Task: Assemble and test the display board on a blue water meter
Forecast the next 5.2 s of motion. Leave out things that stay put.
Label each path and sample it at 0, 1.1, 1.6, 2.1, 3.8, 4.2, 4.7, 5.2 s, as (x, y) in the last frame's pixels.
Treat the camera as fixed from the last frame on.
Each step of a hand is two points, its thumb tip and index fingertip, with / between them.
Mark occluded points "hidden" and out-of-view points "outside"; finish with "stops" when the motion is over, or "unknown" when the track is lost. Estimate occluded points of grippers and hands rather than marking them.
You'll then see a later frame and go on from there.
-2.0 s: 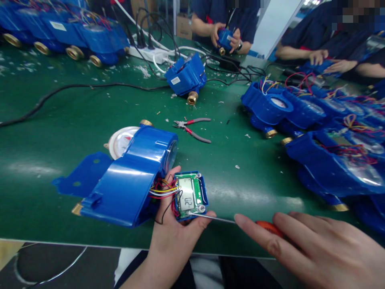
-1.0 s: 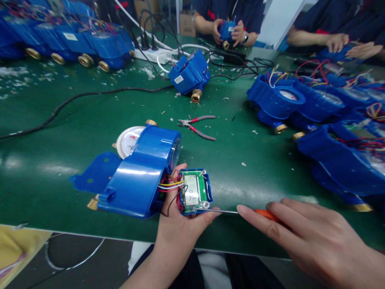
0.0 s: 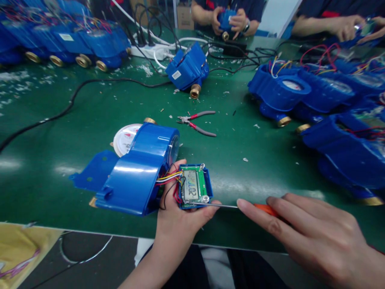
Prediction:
orange-handled screwdriver: (248, 208) (247, 206) hidden hidden (262, 188) (267, 201) (265, 208) (264, 212)
left hand: (212, 198)/(183, 165) (211, 194)/(180, 161) (211, 191)/(181, 159) (211, 192)/(183, 161) (212, 196)/(178, 159) (212, 194)/(178, 156) (212, 195)/(178, 157) (212, 196)/(181, 160)
right hand: (277, 222)/(245, 203) (273, 212)/(245, 200) unknown

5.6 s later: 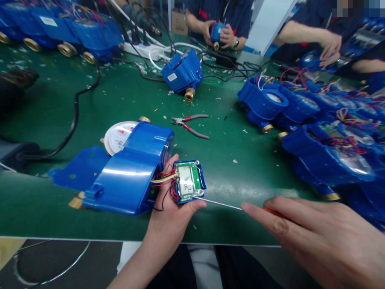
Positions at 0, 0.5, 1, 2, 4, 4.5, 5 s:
orange-handled screwdriver: (251, 210) (248, 212) (245, 209) (243, 207) (247, 199) stops
right hand: (283, 227)/(246, 211) (284, 229)/(245, 211) (280, 225)/(241, 206) (273, 221)/(237, 203) (277, 208)/(241, 196) (274, 209)/(240, 197) (276, 206)/(239, 194)

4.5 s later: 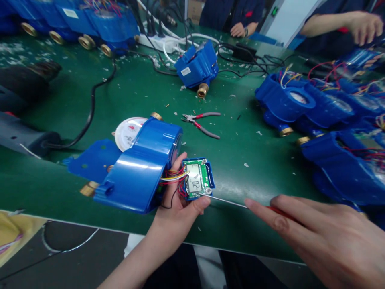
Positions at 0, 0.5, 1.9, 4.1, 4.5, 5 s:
orange-handled screwdriver: (255, 208) (258, 207) (254, 207) hidden (242, 173) (239, 168)

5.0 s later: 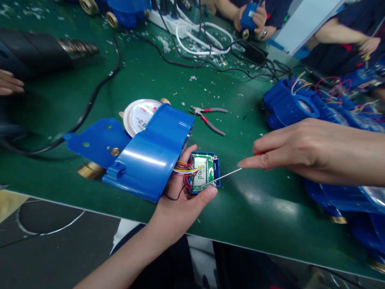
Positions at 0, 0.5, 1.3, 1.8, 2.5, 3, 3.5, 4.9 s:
orange-handled screwdriver: (247, 166) (247, 165) (269, 146) (252, 163) stops
LCD display board in blue tray: (205, 172) (205, 172) (204, 172) (203, 171) (200, 170) (200, 170) (198, 168) (198, 166)
left hand: (214, 187)/(195, 149) (214, 187)/(195, 148) (214, 188)/(192, 148) (212, 187)/(191, 149) (211, 185)/(195, 149) (209, 185)/(198, 153) (212, 187)/(194, 150) (192, 178)/(203, 160)
right hand: (270, 159)/(243, 172) (274, 159)/(241, 169) (285, 158)/(259, 150) (231, 189)/(217, 188) (207, 195)/(197, 199) (203, 194)/(194, 196) (207, 189)/(204, 200) (190, 187)/(197, 190)

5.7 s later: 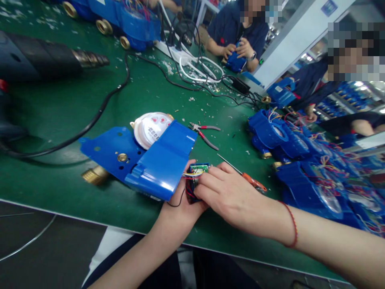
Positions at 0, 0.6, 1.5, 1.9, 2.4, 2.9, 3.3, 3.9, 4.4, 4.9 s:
left hand: (202, 188)/(198, 165) (198, 186)/(201, 166) (200, 186)/(201, 165) (203, 190)/(199, 165) (206, 196)/(193, 163) (208, 197)/(191, 162) (211, 197)/(191, 160) (210, 197)/(189, 161) (209, 194)/(190, 163) (209, 196)/(193, 162)
right hand: (199, 196)/(203, 201) (196, 194)/(200, 198) (196, 193)/(200, 197) (203, 191)/(205, 199) (229, 184)/(236, 184) (232, 183)/(238, 179) (234, 186)/(242, 187) (223, 181)/(226, 181) (233, 169)/(230, 172) (218, 177)/(209, 178)

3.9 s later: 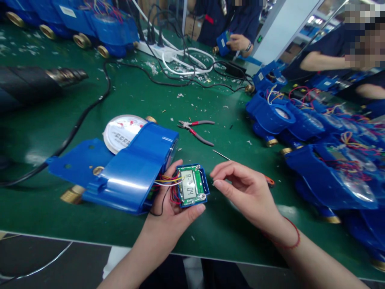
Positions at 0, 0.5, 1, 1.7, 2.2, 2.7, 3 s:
right hand: (214, 183)/(217, 183) (218, 168)/(218, 172) (206, 179)/(198, 181) (190, 187)/(190, 188) (218, 156)/(214, 161) (202, 212)/(200, 160) (201, 199)/(199, 160)

